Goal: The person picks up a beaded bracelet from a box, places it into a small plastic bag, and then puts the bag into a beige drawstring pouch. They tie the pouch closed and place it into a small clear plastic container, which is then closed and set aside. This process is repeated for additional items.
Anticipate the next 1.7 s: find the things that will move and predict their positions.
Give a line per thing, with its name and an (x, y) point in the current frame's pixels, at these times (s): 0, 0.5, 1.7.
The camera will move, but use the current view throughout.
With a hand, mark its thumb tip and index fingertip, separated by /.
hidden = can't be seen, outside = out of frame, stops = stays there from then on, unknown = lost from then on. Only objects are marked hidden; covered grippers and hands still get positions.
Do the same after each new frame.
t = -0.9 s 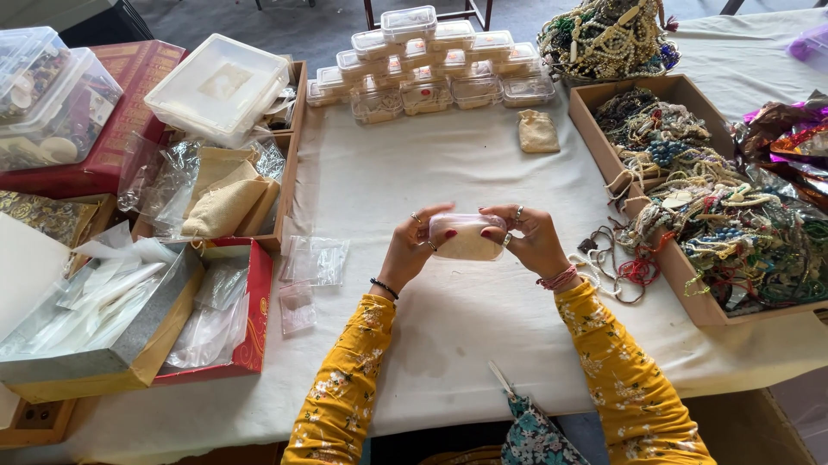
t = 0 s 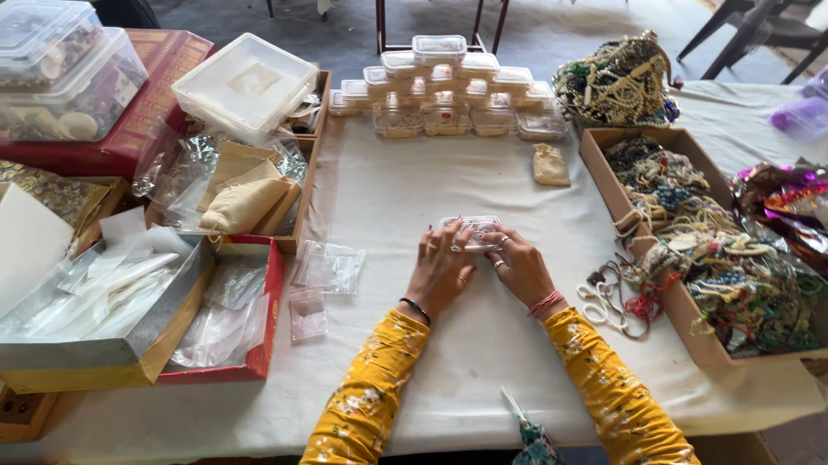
small clear plastic container with beige pouch inside: (471, 234) (461, 162) (362, 122)
right hand: (491, 252)/(484, 237) (480, 170)/(475, 159) (375, 134)/(379, 129)

